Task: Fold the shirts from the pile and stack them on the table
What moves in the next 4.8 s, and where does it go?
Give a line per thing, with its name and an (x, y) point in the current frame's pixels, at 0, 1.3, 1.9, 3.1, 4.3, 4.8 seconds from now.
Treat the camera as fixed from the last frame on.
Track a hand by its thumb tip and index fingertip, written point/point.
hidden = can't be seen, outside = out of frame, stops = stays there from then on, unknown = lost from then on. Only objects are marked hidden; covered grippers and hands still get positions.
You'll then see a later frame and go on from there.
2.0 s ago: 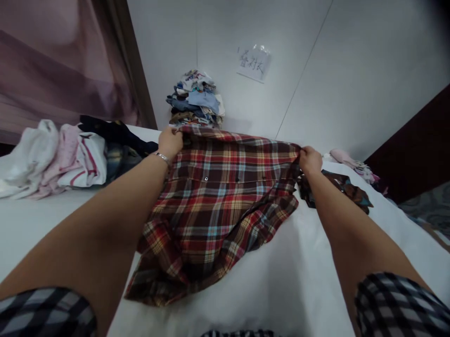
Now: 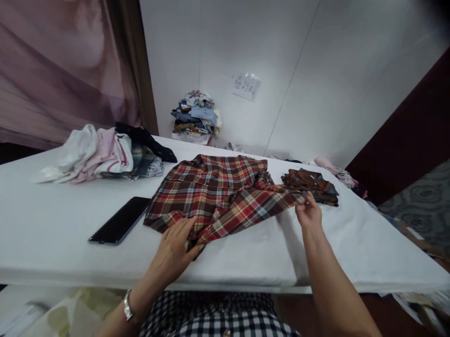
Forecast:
red and brown plaid shirt: (214, 197) (224, 201) (217, 206) (223, 207) (223, 192) (223, 190)
left hand: (197, 241)/(196, 219) (152, 210)/(153, 208) (169, 230)/(169, 225) (170, 230)/(166, 231) (183, 171)/(175, 169) (170, 190)/(163, 183)
right hand: (300, 194)/(302, 193) (292, 206)/(294, 199) (287, 185)/(286, 184) (309, 247)/(306, 240) unknown

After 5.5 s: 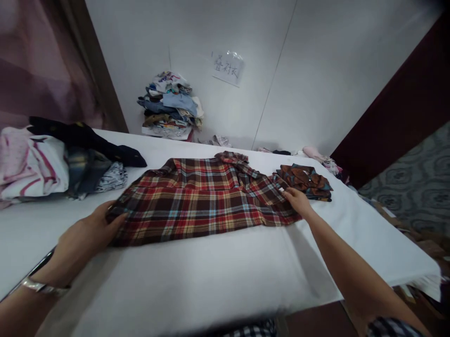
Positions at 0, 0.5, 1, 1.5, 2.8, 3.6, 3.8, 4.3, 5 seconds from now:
red and brown plaid shirt: (205, 199) (210, 203) (205, 208) (203, 213) (214, 213) (208, 209) (203, 210) (197, 205) (202, 211)
left hand: (127, 212)/(114, 203) (117, 231)/(114, 219) unknown
right hand: (283, 192)/(282, 190) (309, 207)/(307, 206) (282, 196)/(281, 191) (275, 193)/(271, 186) (267, 205)/(267, 201) (289, 223)/(285, 220) (296, 223)/(288, 220) (309, 222)/(302, 217) (255, 211)/(253, 198)

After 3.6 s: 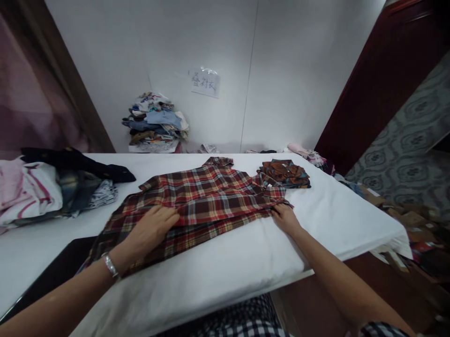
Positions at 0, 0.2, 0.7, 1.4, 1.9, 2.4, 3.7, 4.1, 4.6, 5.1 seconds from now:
red and brown plaid shirt: (195, 209) (191, 210) (185, 207) (190, 212) (201, 213) (206, 213) (194, 223) (192, 221) (194, 220) (197, 212)
left hand: (168, 222)/(180, 224) (158, 237)/(169, 235) (151, 249)/(164, 246) (163, 261)/(164, 244) (155, 220)/(156, 222) (158, 182)/(155, 183) (160, 238)/(171, 234) (162, 233)/(170, 230) (138, 193)/(144, 190) (141, 180)/(141, 174)
right hand: (272, 211)/(270, 210) (278, 210)/(271, 209) (289, 207)/(284, 205) (239, 205)/(238, 194) (235, 209)/(234, 199) (235, 211)/(234, 200) (218, 151)/(217, 152) (267, 181)/(259, 184) (254, 151)/(251, 156) (238, 134)/(239, 137)

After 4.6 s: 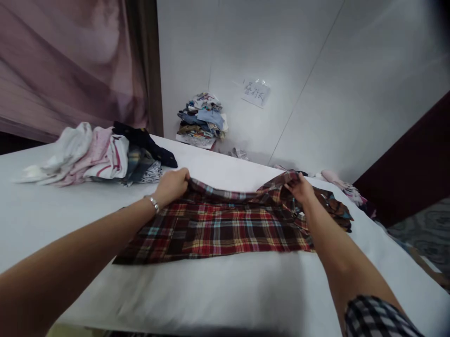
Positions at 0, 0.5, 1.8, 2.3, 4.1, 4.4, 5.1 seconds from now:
red and brown plaid shirt: (221, 225) (223, 216) (224, 231) (221, 231) (219, 226) (223, 223) (221, 222)
left hand: (183, 182)/(187, 180) (184, 168)/(185, 163) (230, 224)/(240, 232) (188, 229)/(197, 231) unknown
right hand: (298, 172)/(292, 176) (285, 150)/(283, 153) unknown

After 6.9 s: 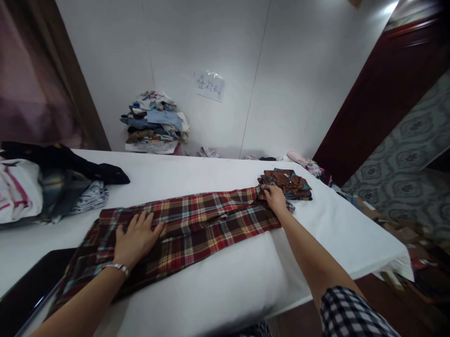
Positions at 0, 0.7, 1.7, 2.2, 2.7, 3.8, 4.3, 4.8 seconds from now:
red and brown plaid shirt: (193, 227) (191, 230) (220, 222) (219, 224) (231, 221) (193, 230) stops
left hand: (160, 223)/(153, 213) (161, 224)/(154, 215) (127, 222)/(112, 224) (132, 230)/(123, 228) (179, 198)/(171, 197) (139, 227)/(126, 229) stops

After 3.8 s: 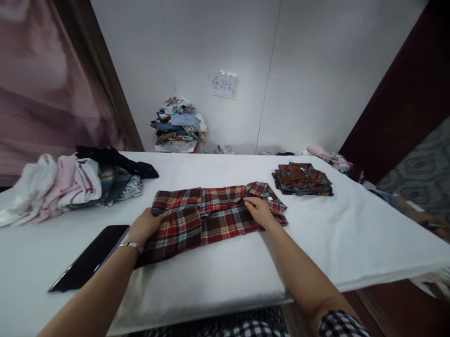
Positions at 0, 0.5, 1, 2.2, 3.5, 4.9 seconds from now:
red and brown plaid shirt: (210, 217) (212, 215) (211, 215) (211, 216) (244, 210) (241, 213)
left hand: (167, 212)/(158, 214) (167, 210)/(157, 213) (166, 211)/(158, 213) (167, 212)/(159, 213) (230, 189)/(226, 182) (227, 186)/(225, 182)
right hand: (249, 202)/(243, 199) (266, 190)/(268, 187) (263, 185)/(261, 189) (234, 202)/(236, 193) (248, 197)/(245, 193) (269, 226)/(269, 226)

